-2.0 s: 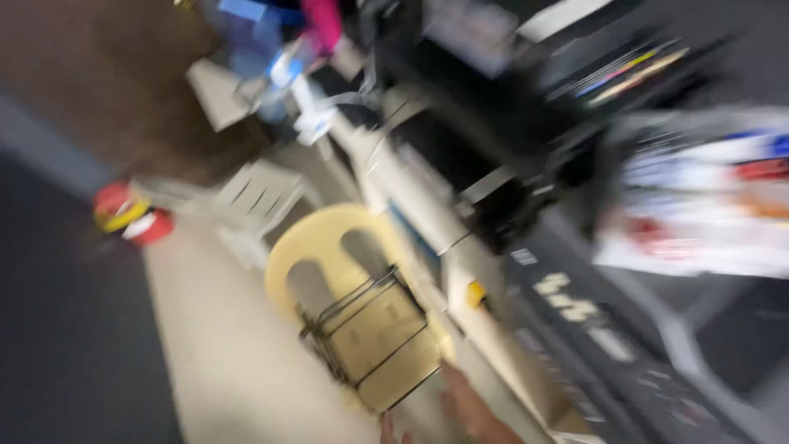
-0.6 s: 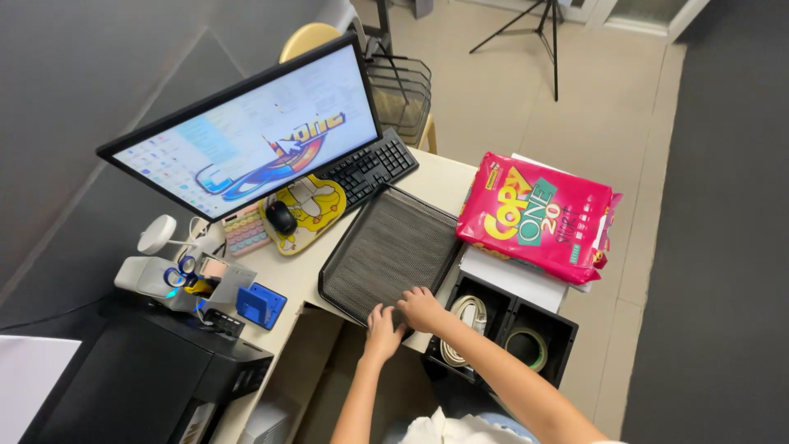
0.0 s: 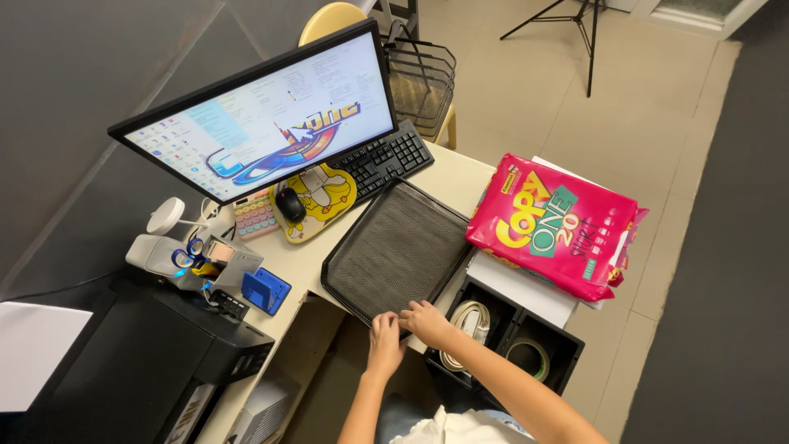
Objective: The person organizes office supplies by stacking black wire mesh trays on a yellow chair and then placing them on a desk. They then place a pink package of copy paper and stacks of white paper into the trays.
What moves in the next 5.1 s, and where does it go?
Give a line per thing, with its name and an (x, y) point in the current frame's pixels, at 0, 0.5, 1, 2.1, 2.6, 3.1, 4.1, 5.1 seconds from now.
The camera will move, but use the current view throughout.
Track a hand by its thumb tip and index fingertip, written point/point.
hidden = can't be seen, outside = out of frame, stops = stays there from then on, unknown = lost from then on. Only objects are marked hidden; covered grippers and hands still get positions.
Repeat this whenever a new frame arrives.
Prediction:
black wire mesh tray: (397, 255) (364, 265) (295, 325) outside outside outside outside outside
left hand: (403, 342)/(399, 319) (361, 340)/(366, 312) (359, 427)/(341, 395) outside outside outside outside outside
right hand: (414, 328)/(405, 324) (408, 307)/(420, 285) (362, 353)/(364, 306) outside outside outside outside outside

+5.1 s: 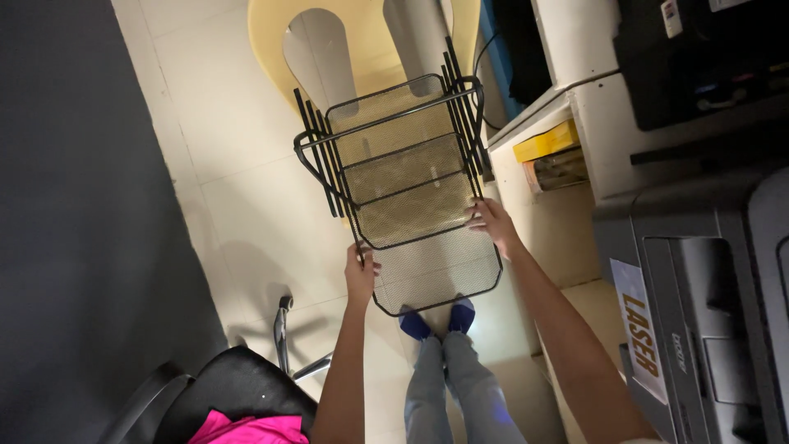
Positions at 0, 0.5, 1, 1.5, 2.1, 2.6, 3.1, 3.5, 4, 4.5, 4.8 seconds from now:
black wire mesh tray: (420, 224) (419, 228) (414, 220) (413, 213) (412, 202) (412, 204) (409, 197) (409, 196) (408, 184) (400, 175) (398, 173)
left hand: (369, 252)/(362, 243) (358, 218)/(335, 202) (348, 200)/(328, 192) (357, 204)/(329, 191) (353, 193)/(342, 196) (357, 212)/(337, 199) (354, 203)/(339, 198) (354, 215)/(333, 200) (349, 209)/(341, 208) stops
right hand: (478, 203)/(472, 200) (462, 192)/(483, 149) (461, 180)/(473, 153) (456, 181)/(471, 174) (453, 163)/(468, 153) (458, 184)/(475, 154) (454, 171)/(466, 162) (458, 188)/(467, 163) (457, 179)/(471, 159) stops

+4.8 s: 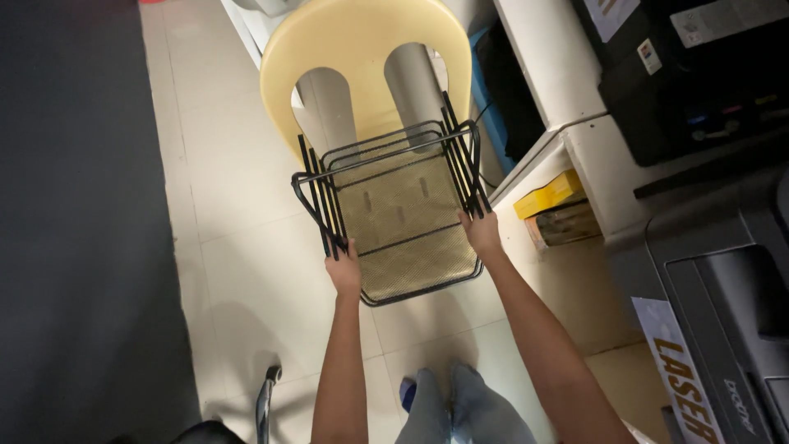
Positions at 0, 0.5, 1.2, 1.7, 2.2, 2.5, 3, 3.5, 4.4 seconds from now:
black wire mesh tray: (402, 215) (400, 210) (398, 208) (411, 194) stops
left hand: (351, 237)/(343, 238) (350, 234)/(344, 236) (353, 279)/(358, 272) (368, 313)/(370, 302) outside/(536, 439) outside outside outside outside
right hand: (459, 208)/(471, 194) (456, 205)/(468, 192) (479, 245)/(473, 234) (485, 290)/(476, 278) outside/(585, 425) outside outside outside unknown

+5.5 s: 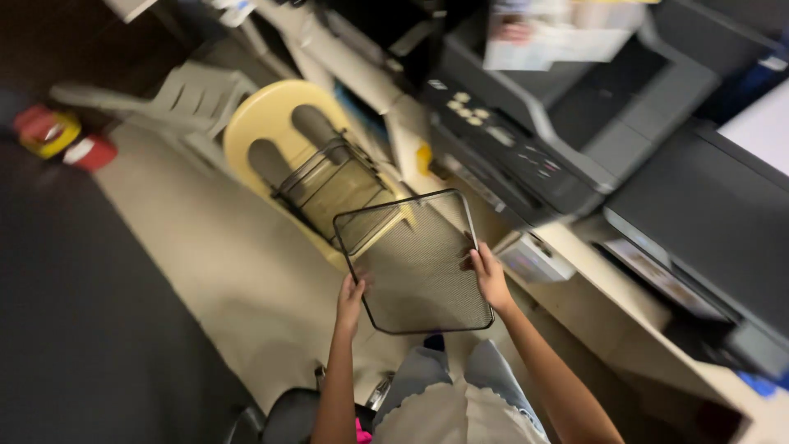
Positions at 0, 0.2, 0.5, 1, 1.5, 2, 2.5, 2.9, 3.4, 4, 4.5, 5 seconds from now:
black wire mesh tray: (413, 263) (391, 263) (391, 258) (376, 243) (375, 244) (371, 241) (373, 239) (369, 234) (360, 221) (347, 207) (340, 201) (341, 204)
left hand: (362, 279)/(362, 268) (341, 284)/(341, 277) (341, 279)/(340, 272) (329, 262)/(327, 256) (329, 261)/(326, 256) (325, 255)/(324, 250) (326, 253)/(326, 248) (325, 250)/(325, 246) (319, 238)/(311, 235) (308, 223)/(288, 218) (303, 217)/(290, 219) (310, 219)/(288, 218)
right hand: (472, 252)/(470, 239) (427, 226)/(422, 218) (403, 208)/(401, 199) (388, 197)/(383, 186) (385, 195)/(380, 186) (383, 194)/(380, 185) (386, 193)/(382, 183) (380, 187)/(377, 177) (377, 180)/(381, 172) (360, 169)/(359, 150) (349, 159)/(351, 152) (363, 176)/(359, 156)

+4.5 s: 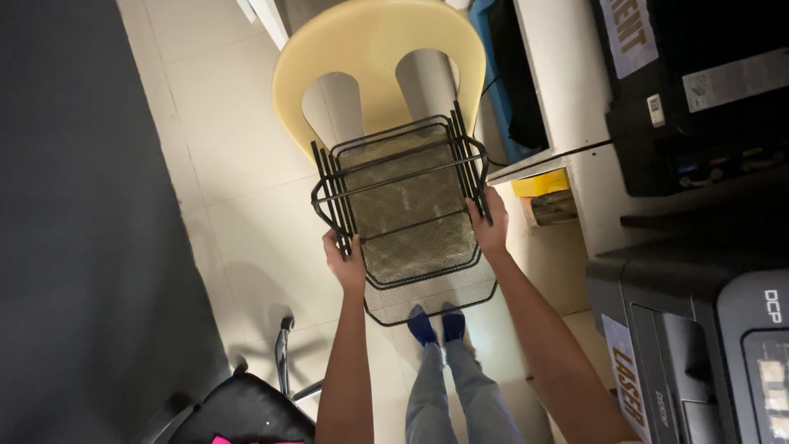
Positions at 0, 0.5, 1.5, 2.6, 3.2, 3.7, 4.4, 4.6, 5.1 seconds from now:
black wire mesh tray: (415, 231) (414, 230) (407, 212) (399, 196) (402, 195) (416, 187) stops
left hand: (356, 237)/(337, 231) (365, 247)/(335, 229) (359, 242)/(335, 227) (355, 240)/(333, 228) (356, 257)/(352, 245) (360, 273)/(351, 261) outside outside outside
right hand: (468, 198)/(477, 189) (468, 219)/(481, 189) (465, 216)/(480, 190) (465, 212)/(482, 190) (476, 228)/(478, 215) (504, 240)/(494, 226) outside outside outside

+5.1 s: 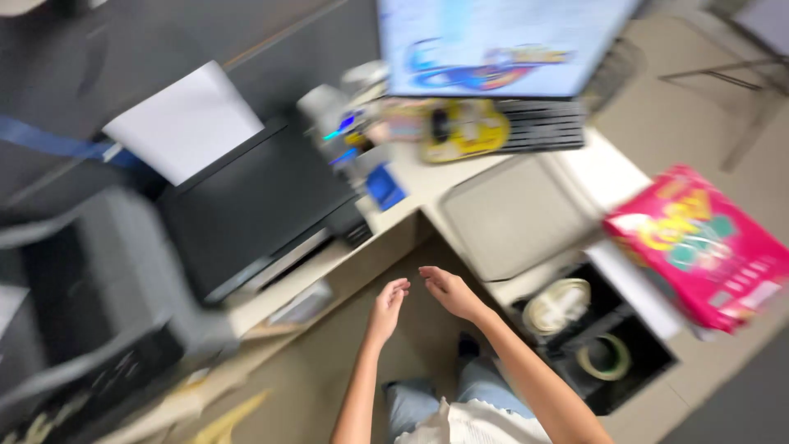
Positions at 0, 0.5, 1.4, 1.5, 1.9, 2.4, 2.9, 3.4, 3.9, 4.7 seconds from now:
black wire mesh tray: (515, 216) (531, 210) (464, 227) (428, 242) (254, 360) outside outside outside outside outside
left hand: (401, 292)/(405, 282) (480, 258)/(465, 247) (399, 273)/(403, 259) (372, 297)/(375, 281) (260, 443)/(258, 418) outside outside outside outside outside
right hand: (427, 286)/(421, 271) (499, 288)/(495, 276) (485, 267)/(485, 257) (473, 267)/(480, 247) (338, 334)/(352, 288) outside outside outside outside outside

